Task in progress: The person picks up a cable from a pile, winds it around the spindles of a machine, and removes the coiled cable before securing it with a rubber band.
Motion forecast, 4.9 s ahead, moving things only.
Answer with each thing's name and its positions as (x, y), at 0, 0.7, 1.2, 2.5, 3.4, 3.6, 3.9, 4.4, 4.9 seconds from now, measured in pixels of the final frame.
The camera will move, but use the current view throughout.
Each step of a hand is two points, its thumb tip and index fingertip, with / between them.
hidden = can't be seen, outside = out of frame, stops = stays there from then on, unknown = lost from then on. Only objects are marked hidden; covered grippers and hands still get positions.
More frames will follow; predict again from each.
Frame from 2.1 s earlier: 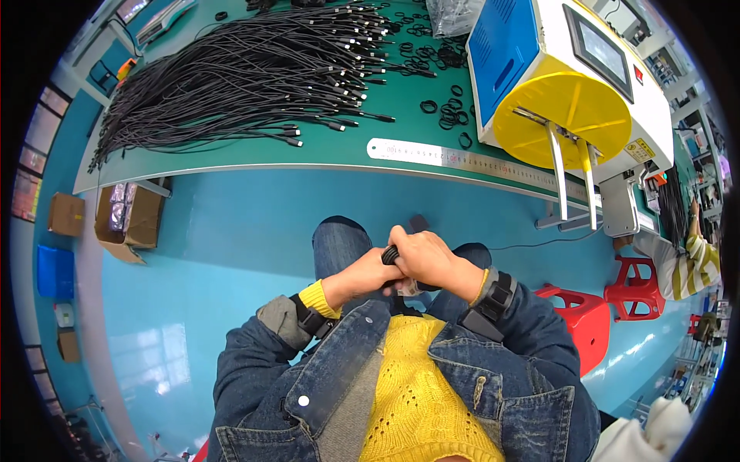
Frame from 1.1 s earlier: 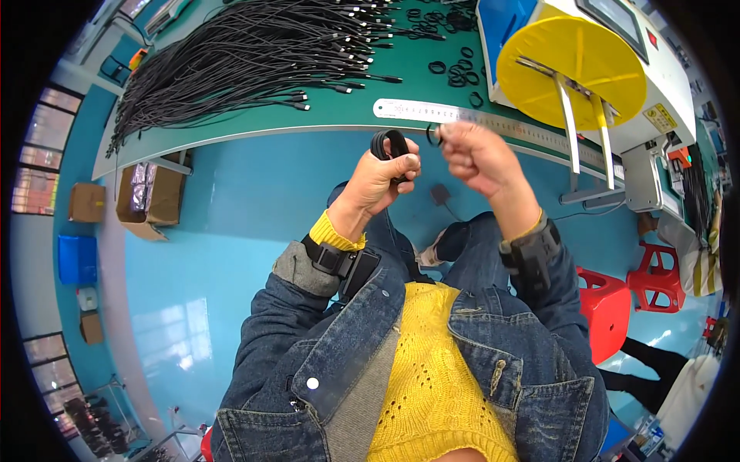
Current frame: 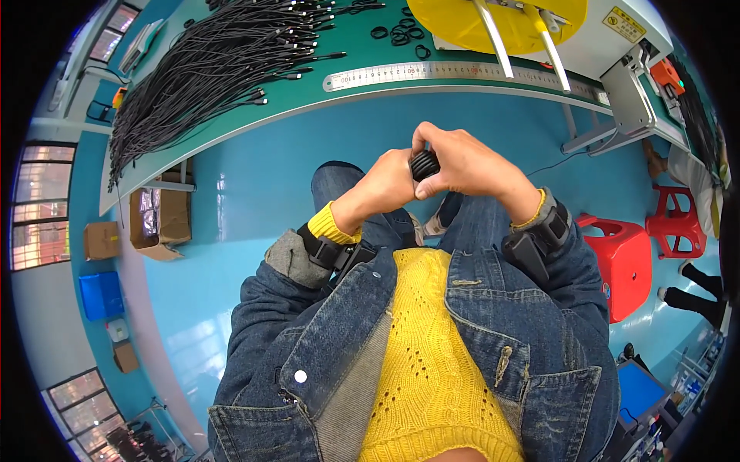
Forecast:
black cable: (423, 166) (421, 166) (370, 140) hidden hidden hidden hidden hidden hidden
black cable: hidden hidden hidden (200, 129) (529, 85) (514, 24) (497, 13) (487, 12) (504, 21)
left hand: (436, 188)/(433, 169) (434, 193)/(429, 174) (360, 106)/(386, 138) (223, 127)/(220, 120) (506, 91)/(516, 79) (485, 26)/(489, 15) (467, 19)/(473, 6) (459, 27)/(469, 11) (465, 33)/(471, 13)
right hand: (420, 181)/(411, 144) (401, 163)/(424, 156) (465, 178)/(467, 190) (465, 200)/(465, 207) (575, 120)/(588, 104) (557, 75)/(568, 66) (539, 38)/(546, 39) (538, 87)/(539, 91) (512, 153)/(512, 158)

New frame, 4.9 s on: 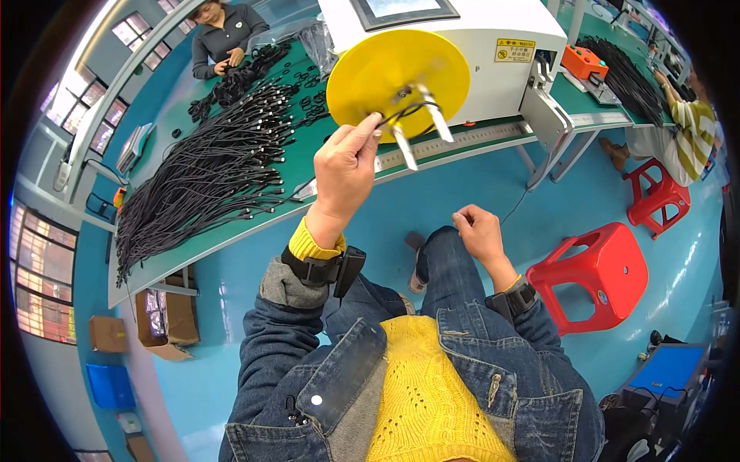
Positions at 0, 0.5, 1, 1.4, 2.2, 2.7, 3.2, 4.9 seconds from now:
black cable: (402, 113) (414, 124) (428, 118) (423, 127) (432, 131) (407, 244) (389, 267) (284, 169)
left hand: (377, 136)/(377, 118) (392, 151)/(391, 130) (432, 142)/(433, 122) (407, 139)/(395, 102) (424, 146)/(410, 138) (402, 217)/(401, 226) (405, 244)/(406, 267) (298, 162)/(307, 170)
right hand: (458, 214)/(461, 218) (455, 221)/(457, 225) (447, 158)/(454, 160) (435, 148)/(452, 105) (433, 143)/(445, 125) (421, 229)/(423, 217) (396, 248)/(399, 239) (332, 144)/(332, 143)

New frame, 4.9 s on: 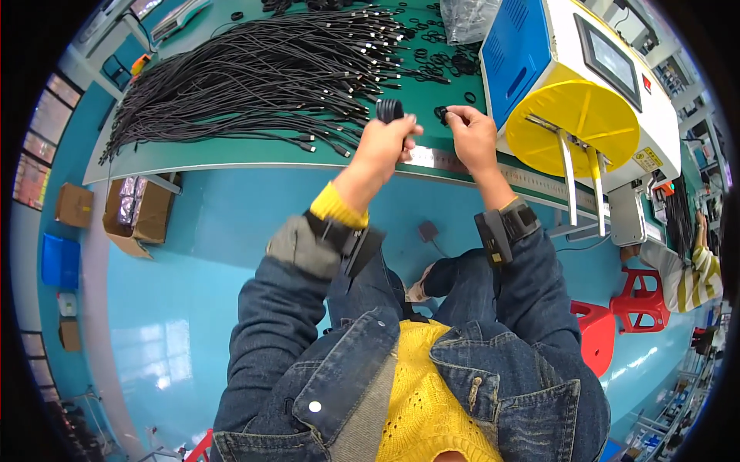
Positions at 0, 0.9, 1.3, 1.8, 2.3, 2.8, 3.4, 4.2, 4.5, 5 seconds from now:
black cable: (390, 114) (419, 98) (422, 95) (411, 100) (404, 98) (412, 96) (410, 94) (418, 101) (411, 100) (419, 105)
black rubber band: (442, 114) (456, 120) (447, 118) (439, 114) (465, 118) (441, 118) (459, 116) (445, 118) (450, 114) (448, 123)
left hand: (412, 117)/(415, 131) (433, 115)/(426, 110) (448, 113)/(440, 110) (432, 102)/(428, 102) (425, 98)/(422, 99) (436, 113)/(433, 107) (431, 111)/(424, 107) (442, 119)/(435, 115) (442, 117)/(435, 113) (445, 123)/(439, 117)
right hand: (447, 117)/(447, 116) (460, 122)/(457, 123) (454, 119)/(457, 118) (447, 120)/(450, 117) (468, 116)/(464, 115) (448, 118)/(445, 120) (463, 113)/(459, 118) (449, 115)/(446, 124) (456, 114)/(453, 122) (450, 122)/(450, 132)

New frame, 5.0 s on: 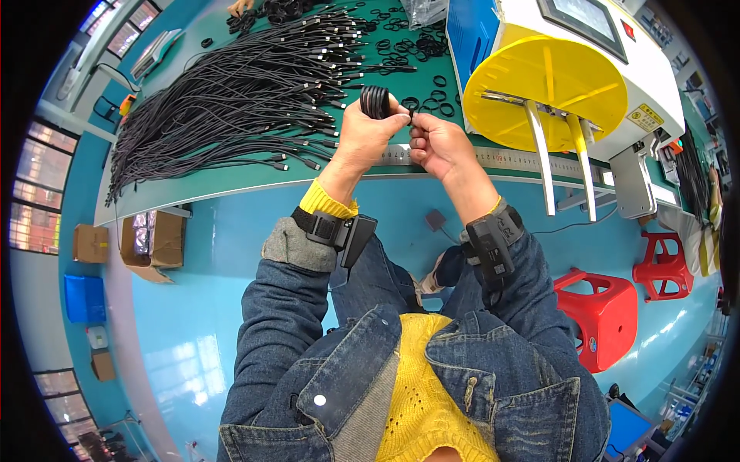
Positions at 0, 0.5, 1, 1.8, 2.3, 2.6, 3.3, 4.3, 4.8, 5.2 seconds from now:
black cable: (375, 104) (361, 104) (365, 104) (361, 84) (385, 126) (389, 203) (437, 255) (425, 247) (380, 200) hidden
black rubber band: (410, 115) (398, 112) (403, 115) (439, 132) (439, 164) (426, 226) (446, 255) hidden hidden hidden
left hand: (406, 117)/(399, 112) (393, 109)/(382, 104) (399, 113)/(389, 107) (391, 101)/(382, 98) (416, 146)/(406, 143) (420, 223)/(414, 217) (447, 270)/(435, 260) (441, 279)/(437, 276) (380, 165)/(392, 187) (259, 56)/(265, 49)
right hand: (414, 113)/(416, 124) (411, 118)/(414, 117) (408, 118)/(412, 119) (444, 130)/(443, 136) (449, 164)/(449, 168) (439, 225)/(440, 227) (451, 268)/(453, 230) (407, 249)/(429, 236) (461, 272)/(462, 278) (460, 278)/(462, 284)

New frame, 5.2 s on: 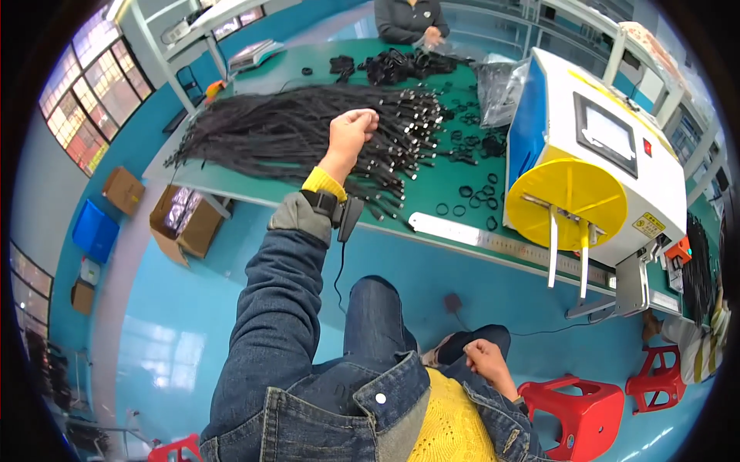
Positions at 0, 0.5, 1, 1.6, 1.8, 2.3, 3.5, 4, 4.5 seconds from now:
black cable: hidden hidden (290, 170) (366, 274) (428, 296) (559, 294) (563, 223) (567, 245) (587, 246)
left hand: (368, 107)/(373, 102) (313, 191)/(311, 182) (300, 175)/(296, 170) (386, 283)/(395, 279) (429, 300)/(439, 297) (546, 312)/(555, 306) (537, 228)/(545, 216) (532, 254)/(543, 236) (561, 275)/(584, 250)
right hand: (466, 346)/(465, 353) (466, 345)/(465, 350) (471, 347)/(469, 353) (504, 322)/(492, 315) (526, 340)/(535, 319) (596, 310)/(608, 303) (528, 326)/(526, 329) (517, 334)/(514, 338) (561, 299)/(559, 301)

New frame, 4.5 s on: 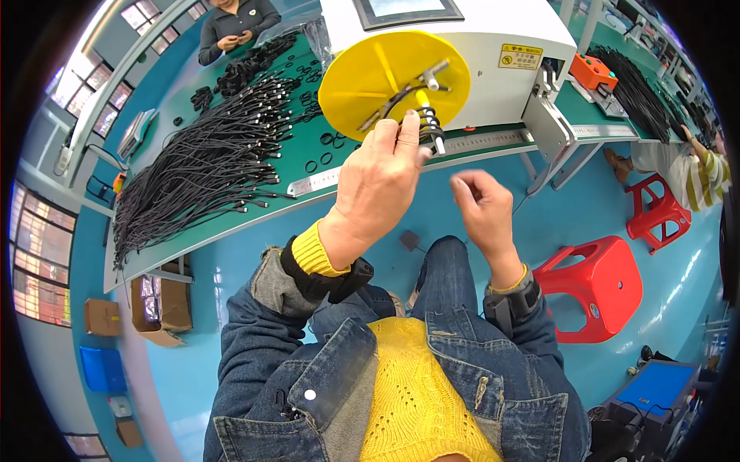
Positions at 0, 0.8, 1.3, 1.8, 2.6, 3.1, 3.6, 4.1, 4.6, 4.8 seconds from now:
black cable: (421, 113) (419, 129) (429, 143) (437, 213) (382, 281) (383, 271) (359, 273) (306, 253) (349, 252) (353, 249)
black rubber band: (311, 166) (311, 166) (311, 166) (311, 166) (311, 166) (311, 166) (311, 166) (336, 207) (367, 257) (372, 269)
left hand: (415, 157)/(417, 119) (405, 149)/(383, 101) (419, 150)/(406, 140) (430, 232)/(413, 223) (401, 261)/(399, 284) (397, 283)/(393, 289) (372, 291)/(368, 294) (326, 258)/(325, 252) (368, 261)/(367, 257) (372, 258)/(370, 258)
right hand: (455, 181)/(456, 184) (424, 152)/(445, 101) (420, 148)/(438, 116) (433, 215)/(442, 198) (390, 262)/(395, 255) (390, 269)/(384, 265) (364, 273)/(359, 268) (309, 169)/(317, 165) (373, 251)/(371, 258) (386, 271)/(379, 275)

